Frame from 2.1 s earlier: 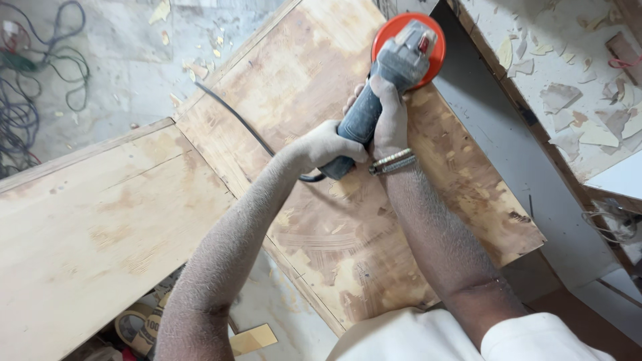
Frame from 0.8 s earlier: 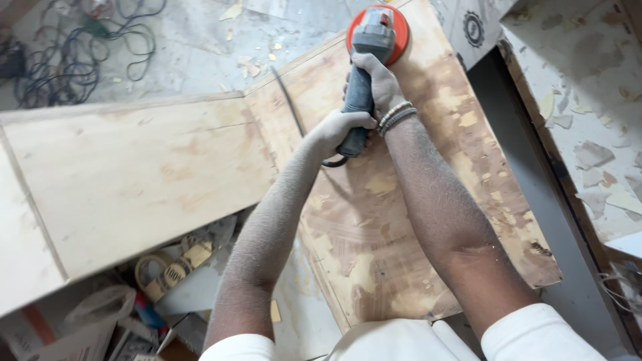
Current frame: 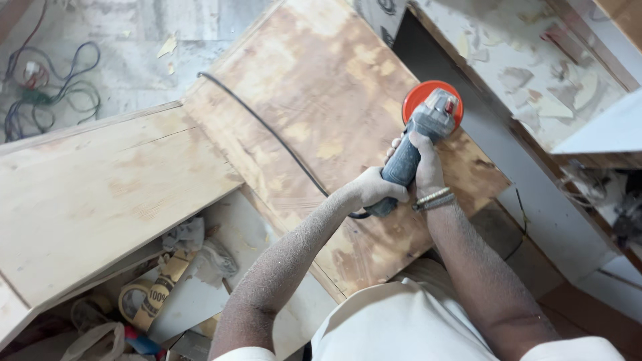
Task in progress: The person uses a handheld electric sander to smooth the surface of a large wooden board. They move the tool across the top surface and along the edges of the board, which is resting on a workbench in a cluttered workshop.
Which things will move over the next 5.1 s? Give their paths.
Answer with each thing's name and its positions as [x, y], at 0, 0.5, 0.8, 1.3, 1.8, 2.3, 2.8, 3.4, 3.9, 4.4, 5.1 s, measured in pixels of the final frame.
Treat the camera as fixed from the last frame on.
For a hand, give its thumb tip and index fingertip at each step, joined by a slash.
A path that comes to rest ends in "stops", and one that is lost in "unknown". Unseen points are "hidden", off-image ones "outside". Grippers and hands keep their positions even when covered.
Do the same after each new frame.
grey electric sander with orange disc: [417, 142] [441, 205] [414, 140] [393, 182] [494, 201] [517, 80] [425, 146] [417, 186] [421, 183] [369, 157] [362, 157]
left hand: [405, 198]/[402, 191] [418, 259]/[415, 243] [406, 198]/[404, 190] [388, 243]/[384, 230] [476, 269]/[450, 225] [413, 226]/[361, 237] [532, 192]/[490, 173] [459, 126]/[458, 120] [465, 131]/[456, 127] [410, 102]/[398, 101] [381, 98]/[374, 96]
right hand: [413, 134]/[404, 135] [439, 203]/[431, 199] [410, 134]/[401, 134] [387, 182]/[379, 180] [486, 208]/[478, 193] [527, 95]/[497, 90] [435, 155]/[416, 158] [425, 192]/[415, 191] [429, 193]/[424, 190] [377, 164]/[374, 164] [372, 171]/[370, 170]

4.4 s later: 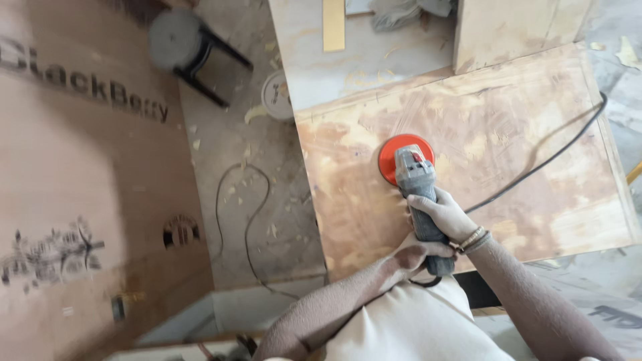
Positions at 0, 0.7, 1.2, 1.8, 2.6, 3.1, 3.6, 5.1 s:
grey electric sander with orange disc: [419, 196] [420, 189] [396, 190] [382, 168] [348, 197] [363, 224] [380, 191] [394, 148]
left hand: [451, 252]/[455, 243] [465, 232]/[469, 227] [458, 222]/[461, 219] [431, 181]/[433, 178] [410, 196]/[414, 193] [421, 215]/[423, 210] [438, 195]/[441, 192] [426, 160]/[431, 157]
right hand: [412, 198]/[410, 196] [409, 191]/[406, 191] [387, 197]/[385, 193] [373, 169]/[372, 173] [338, 205]/[342, 204] [356, 235]/[353, 231] [376, 199]/[376, 199] [399, 140]/[398, 145]

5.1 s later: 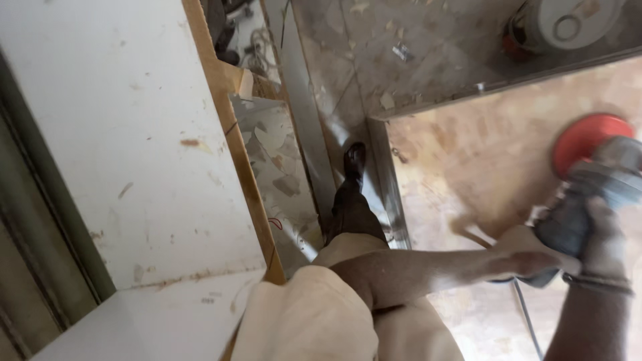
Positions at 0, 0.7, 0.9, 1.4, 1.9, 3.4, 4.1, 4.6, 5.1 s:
grey electric sander with orange disc: [585, 201] [574, 191] [568, 182] [575, 193] [569, 158] [452, 205] [541, 295] [563, 325] outside
left hand: [569, 242]/[570, 246] [567, 228]/[569, 236] [570, 228]/[572, 235] [569, 226]/[572, 234] [550, 220]/[554, 228] [472, 238]/[489, 243] [523, 334]/[526, 340] outside outside
right hand: [599, 209]/[575, 201] [588, 206]/[566, 204] [578, 193]/[559, 192] [583, 213]/[563, 207] [568, 165]/[551, 162] [449, 228]/[442, 214] [554, 310]/[536, 293] [575, 336]/[559, 317] outside

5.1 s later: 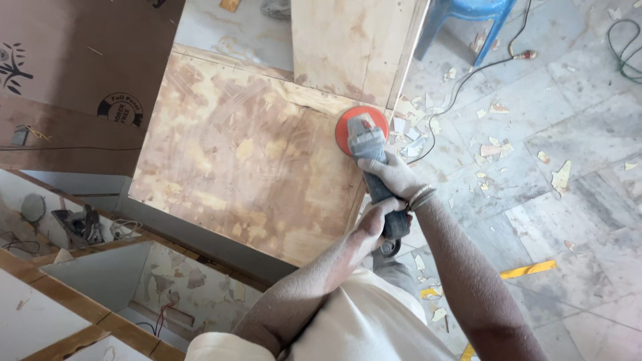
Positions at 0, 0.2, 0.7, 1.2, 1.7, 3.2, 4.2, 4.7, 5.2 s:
grey electric sander with orange disc: [372, 165] [371, 166] [380, 172] [379, 178] [378, 188] [399, 189] [374, 196] [346, 177] [354, 137]
left hand: [402, 203]/[408, 207] [402, 201]/[410, 204] [413, 206]/[420, 207] [416, 215]/[423, 213] [429, 203]/[432, 199] [443, 196]/[447, 191] [416, 214]/[419, 212] unknown
right hand: [361, 162]/[363, 162] [360, 164]/[361, 163] [369, 171]/[370, 173] [366, 180]/[370, 178] [367, 195]/[367, 195] [389, 194]/[390, 195] [366, 196]/[364, 201] [338, 175]/[342, 180] [347, 133]/[348, 143]

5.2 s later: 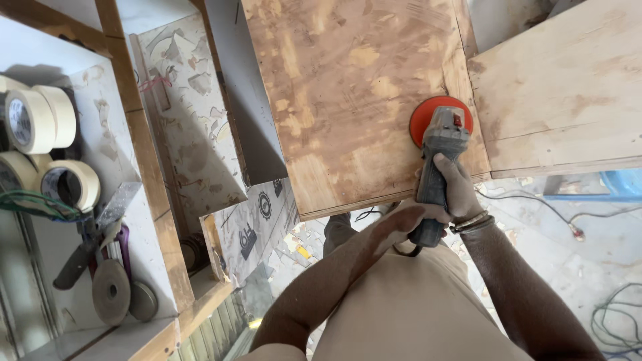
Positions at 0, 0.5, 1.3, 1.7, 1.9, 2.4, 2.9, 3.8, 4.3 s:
grey electric sander with orange disc: [438, 162] [408, 162] [347, 125] [338, 151] [386, 179] [419, 213] [349, 232] [329, 210] [313, 134]
right hand: [440, 155]/[428, 159] [406, 160]/[398, 161] [344, 115]/[341, 120] [332, 143]/[331, 144] [384, 172]/[377, 169] [418, 212]/[407, 209] [342, 230]/[339, 226] [323, 206]/[323, 199] [303, 128]/[301, 132]

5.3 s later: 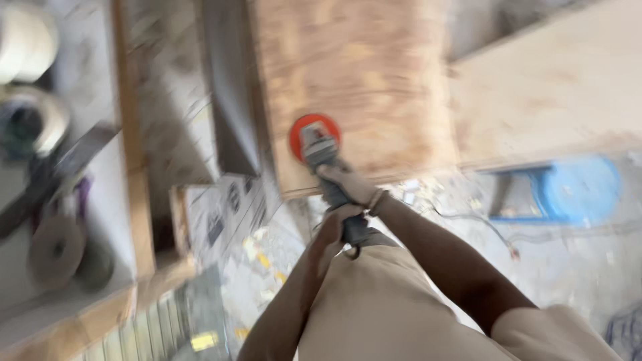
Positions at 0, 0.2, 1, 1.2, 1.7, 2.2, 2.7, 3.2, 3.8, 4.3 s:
grey electric sander with orange disc: [327, 170] [347, 193] [440, 215] [478, 207] [630, 203] [585, 136] outside outside outside [586, 201]
left hand: [355, 204]/[362, 206] [366, 233]/[372, 231] [457, 256]/[463, 253] [490, 257]/[505, 258] [602, 263]/[621, 268] [590, 189]/[616, 186] outside [623, 309]/[622, 290] [570, 278]/[574, 242] [540, 246]/[532, 216]
right hand: [322, 169]/[319, 169] [342, 189]/[341, 186] [436, 210]/[428, 208] [467, 208]/[473, 197] [620, 191]/[632, 185] [567, 123]/[578, 122] outside outside outside/[628, 218] [593, 199]/[575, 187]

